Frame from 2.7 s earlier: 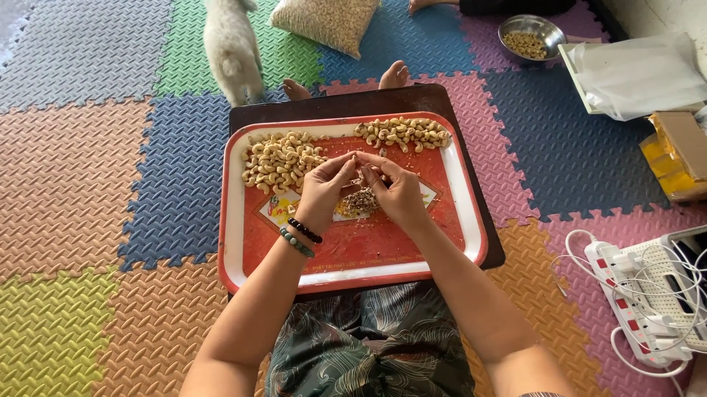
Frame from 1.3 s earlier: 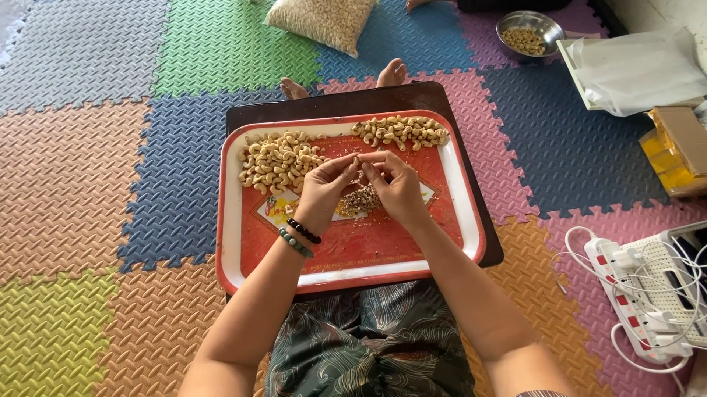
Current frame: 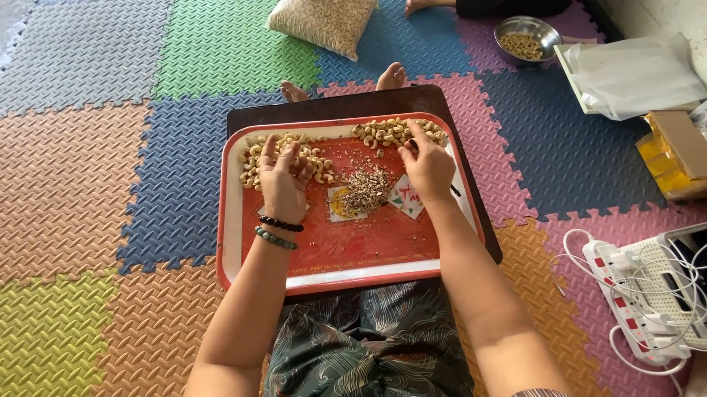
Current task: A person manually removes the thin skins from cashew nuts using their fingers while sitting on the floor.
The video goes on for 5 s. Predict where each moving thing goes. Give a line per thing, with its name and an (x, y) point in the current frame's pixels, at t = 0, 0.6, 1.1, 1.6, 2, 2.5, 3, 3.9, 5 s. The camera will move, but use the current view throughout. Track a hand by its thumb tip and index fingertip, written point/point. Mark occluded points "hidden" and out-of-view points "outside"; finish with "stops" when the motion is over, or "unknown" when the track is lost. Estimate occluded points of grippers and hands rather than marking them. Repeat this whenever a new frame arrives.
small dark peeling knife: (413, 146) (380, 173) (381, 178) stops
left hand: (285, 146)/(273, 137) (348, 168)/(352, 159) (342, 165)/(350, 157) (345, 166)/(352, 156) (347, 168)/(353, 160) (348, 170)/(350, 158) (352, 172)/(351, 159) (352, 174)/(350, 161) (345, 168)/(348, 156)
right hand: (401, 149)/(408, 121) (359, 176)/(365, 140) (356, 171)/(351, 152) (356, 173)/(351, 160) stops

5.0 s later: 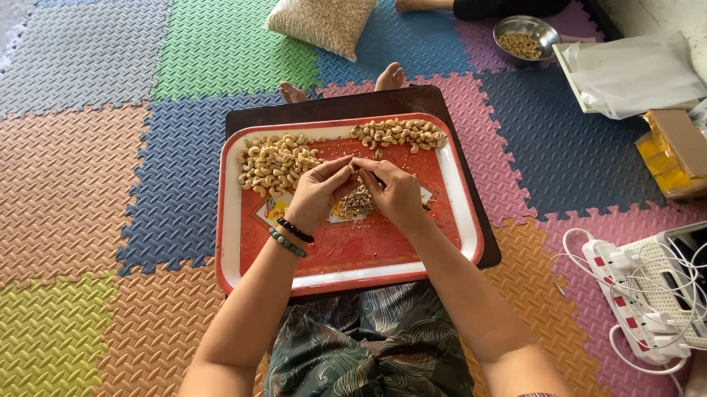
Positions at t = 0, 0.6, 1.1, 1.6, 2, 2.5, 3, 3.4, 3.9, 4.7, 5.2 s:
small dark peeling knife: (382, 182) (383, 184) (427, 146) (412, 159) (394, 174) (382, 183) (390, 183) (382, 182) (385, 184) (383, 182) (382, 179)
cashew nut: (351, 167) (353, 165) (292, 168) hidden hidden hidden hidden hidden hidden hidden hidden
left hand: (346, 169)/(348, 157) (349, 170)/(348, 159) (307, 151)/(303, 136) (352, 178)/(353, 163) (348, 173)/(350, 160) (349, 170)/(351, 158) (344, 169)/(351, 164) (345, 169)/(350, 158) (344, 169)/(349, 162) (344, 166)/(351, 165) (340, 168)/(346, 153)
right hand: (356, 172)/(351, 161) (363, 172)/(356, 164) (419, 150)/(425, 114) (384, 157)/(397, 124) (374, 165)/(372, 144) (361, 178)/(357, 160) (362, 174)/(356, 163) (360, 176)/(355, 157) stops

